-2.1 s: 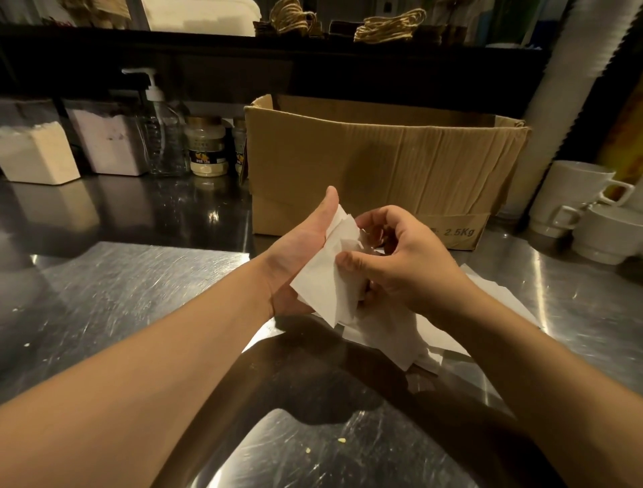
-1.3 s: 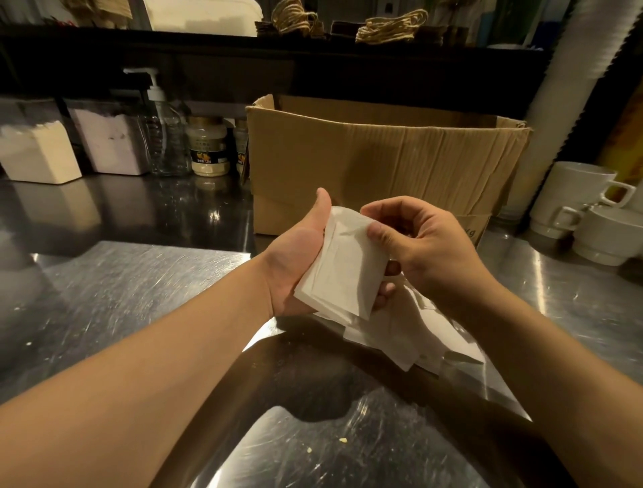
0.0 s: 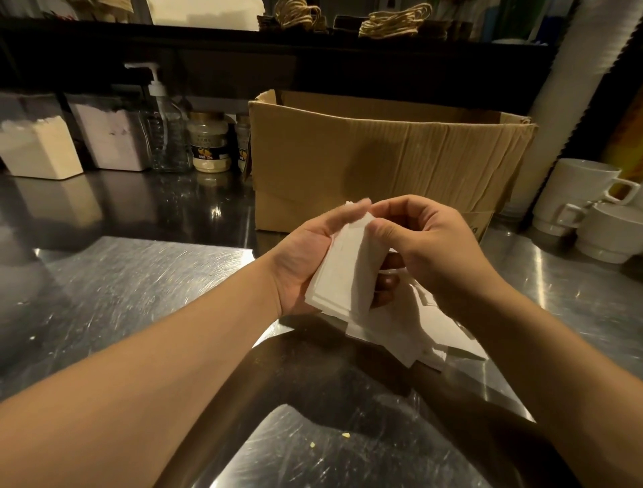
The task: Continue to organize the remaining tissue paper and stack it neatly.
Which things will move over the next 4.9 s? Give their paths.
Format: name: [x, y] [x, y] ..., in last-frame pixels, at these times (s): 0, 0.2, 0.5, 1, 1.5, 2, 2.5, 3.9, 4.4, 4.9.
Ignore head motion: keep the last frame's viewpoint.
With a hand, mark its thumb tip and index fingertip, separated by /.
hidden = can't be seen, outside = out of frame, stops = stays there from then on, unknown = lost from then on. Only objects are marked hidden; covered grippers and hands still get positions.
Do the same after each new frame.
stack of white tissues: [347, 266] [341, 256] [318, 234] [303, 220] [305, 223] [304, 224] [315, 240] [333, 253] [339, 253] [343, 265]
white tissue sheet: hidden hidden [320, 286] [320, 286] [315, 283] [317, 281] [351, 232] hidden hidden hidden
left hand: [363, 208]/[388, 230] [365, 217]/[385, 229] [333, 188]/[353, 209] [307, 173]/[330, 192] [310, 177]/[333, 195] [308, 178]/[330, 197] [326, 191]/[352, 201] [346, 200]/[364, 219] [354, 199]/[376, 224] [361, 210]/[379, 231]
right hand: [374, 222]/[371, 212] [363, 243]/[358, 197] [363, 229]/[367, 198] [325, 298]/[324, 279] [323, 288]/[321, 280] [325, 285]/[325, 284] [377, 213]/[362, 230] [328, 288]/[339, 257] [324, 299]/[347, 232] [326, 326]/[345, 181]

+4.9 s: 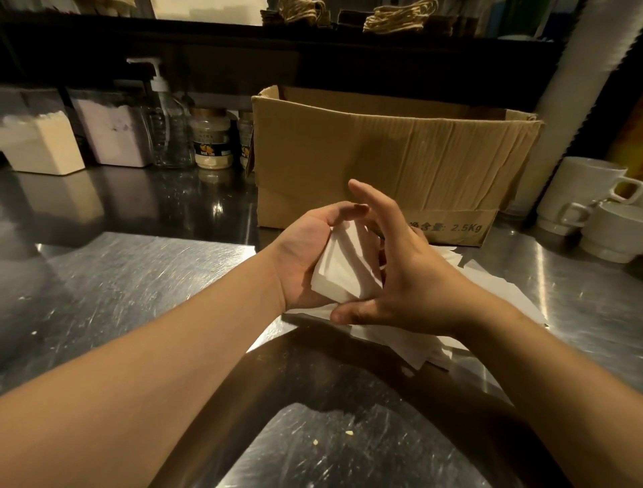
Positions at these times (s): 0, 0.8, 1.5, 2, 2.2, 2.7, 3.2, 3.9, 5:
stack of white tissues: [347, 262] [309, 219] [311, 223] [299, 216] [300, 218] [301, 219] [301, 216] [324, 236] [342, 263]
white tissue sheet: [320, 313] [320, 313] [316, 283] [338, 222] [357, 251] [354, 276] [355, 267] [353, 226] [364, 258]
left hand: [365, 206]/[383, 228] [313, 170]/[338, 192] [311, 175]/[333, 196] [307, 179]/[326, 196] [302, 172]/[319, 191] [302, 173]/[322, 191] [302, 170]/[320, 187] [323, 168]/[373, 197] [359, 188]/[395, 222]
right hand: [329, 323]/[349, 177] [320, 315]/[317, 282] [328, 292]/[319, 285] [366, 227]/[365, 232] [371, 241]/[369, 239] [361, 282]/[360, 240] [367, 269]/[359, 260] [365, 228]/[356, 230] [346, 242]/[359, 214]

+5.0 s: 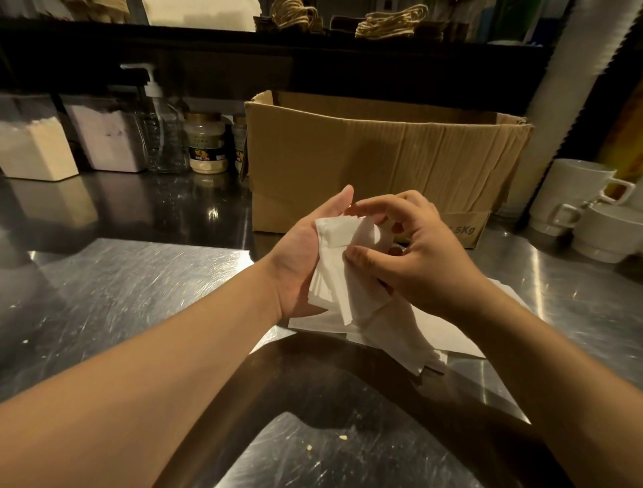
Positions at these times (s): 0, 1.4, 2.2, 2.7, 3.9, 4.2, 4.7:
stack of white tissues: [336, 267] [348, 265] [336, 255] [340, 260] [306, 221] stops
white tissue sheet: [351, 264] [362, 255] hidden hidden hidden hidden hidden
left hand: [351, 193]/[387, 225] [354, 192]/[391, 224] [352, 209]/[370, 218] [349, 206]/[375, 218] [304, 175]/[330, 184] stops
right hand: [339, 247]/[351, 219] [367, 225]/[365, 214] [342, 272]/[351, 253] [334, 310]/[348, 239] [329, 303]/[328, 283] [328, 306]/[313, 280] [338, 290]/[310, 275]

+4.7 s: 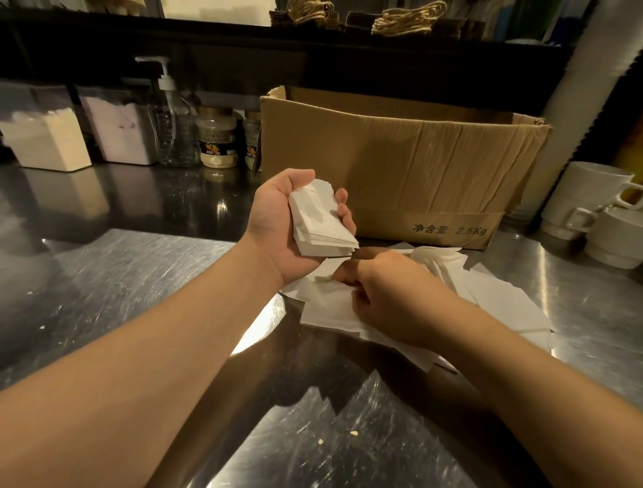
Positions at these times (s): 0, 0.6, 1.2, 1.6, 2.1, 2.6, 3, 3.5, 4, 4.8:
stack of white tissues: [321, 219] [321, 220] [319, 216] [337, 267] [337, 268] [340, 264] [353, 273] [337, 232] [318, 214] [318, 212]
white tissue sheet: [338, 292] [340, 292] [355, 255] [384, 244] [390, 252] [392, 251] [371, 261] hidden hidden hidden
left hand: [321, 174]/[343, 185] [321, 176]/[341, 187] [326, 181]/[342, 193] [362, 214]/[378, 228] [366, 217]/[382, 232] [364, 214]/[381, 230] [366, 209]/[392, 231] [349, 185]/[375, 207] [316, 163]/[349, 183] [317, 163]/[347, 181]
right hand: [349, 287]/[322, 271] [340, 287]/[327, 273] [386, 235]/[384, 241] [409, 220]/[392, 217] [401, 213]/[391, 232] [411, 215]/[391, 221] [379, 229]/[380, 222] [385, 227]/[388, 222] [330, 317]/[322, 279] [294, 303]/[299, 272]

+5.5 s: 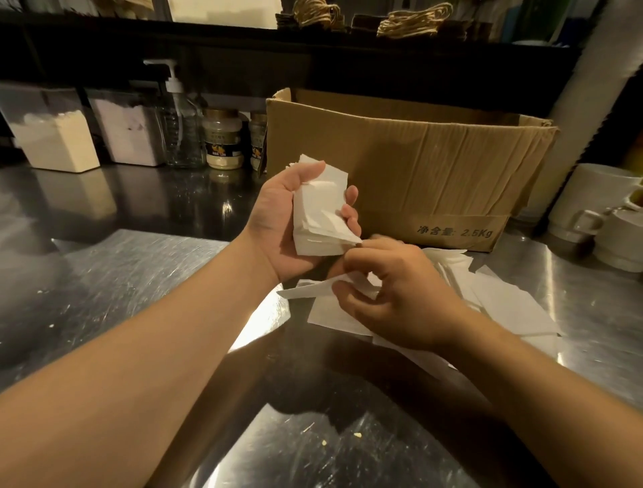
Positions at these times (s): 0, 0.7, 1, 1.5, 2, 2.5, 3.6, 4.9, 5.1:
stack of white tissues: [323, 208] [355, 278] [356, 268] [358, 255] [359, 265] [338, 226] [324, 224] stops
white tissue sheet: [327, 287] [359, 233] [358, 255] [438, 228] [387, 256] hidden hidden hidden hidden
white tissue sheet: [340, 315] [340, 315] [340, 315] [340, 315] [340, 315] [340, 315] [351, 300] [386, 273] [382, 268]
left hand: [328, 169]/[350, 183] [356, 205]/[384, 227] unknown
right hand: [331, 288]/[324, 283] [387, 215]/[381, 224] [370, 220]/[374, 203] [433, 185]/[423, 184] [396, 212]/[392, 215] [377, 241]/[380, 237] [345, 303]/[329, 274] [377, 251]/[381, 254] [384, 238]/[387, 247]

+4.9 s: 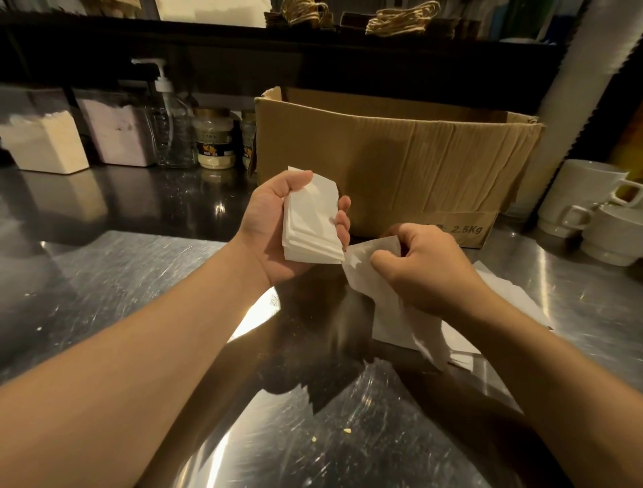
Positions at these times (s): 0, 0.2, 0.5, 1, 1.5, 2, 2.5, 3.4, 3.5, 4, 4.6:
stack of white tissues: [312, 219] [311, 219] [310, 219] [338, 255] [343, 256] [343, 259] [340, 252] [342, 283] [340, 289] [318, 240] [305, 268]
white tissue sheet: [375, 270] [370, 265] [379, 265] [354, 254] [365, 250] [373, 238] [345, 249] hidden hidden hidden hidden
left hand: [317, 178]/[344, 191] [314, 178]/[341, 191] [313, 179]/[336, 190] [348, 203]/[368, 221] [358, 213]/[381, 221] [357, 206]/[381, 221] [341, 197]/[373, 219] [365, 271]/[394, 265] [368, 272]/[393, 270] [301, 274]/[305, 237] [305, 304]/[298, 225]
right hand: [367, 249]/[371, 251] [374, 235]/[377, 244] [380, 220]/[375, 247] [374, 212]/[361, 224] [385, 188]/[363, 221] [390, 214]/[390, 219] [368, 234]/[368, 226] [362, 265]/[354, 221] [364, 272]/[351, 241] [322, 251]/[331, 225] [292, 290]/[328, 205]

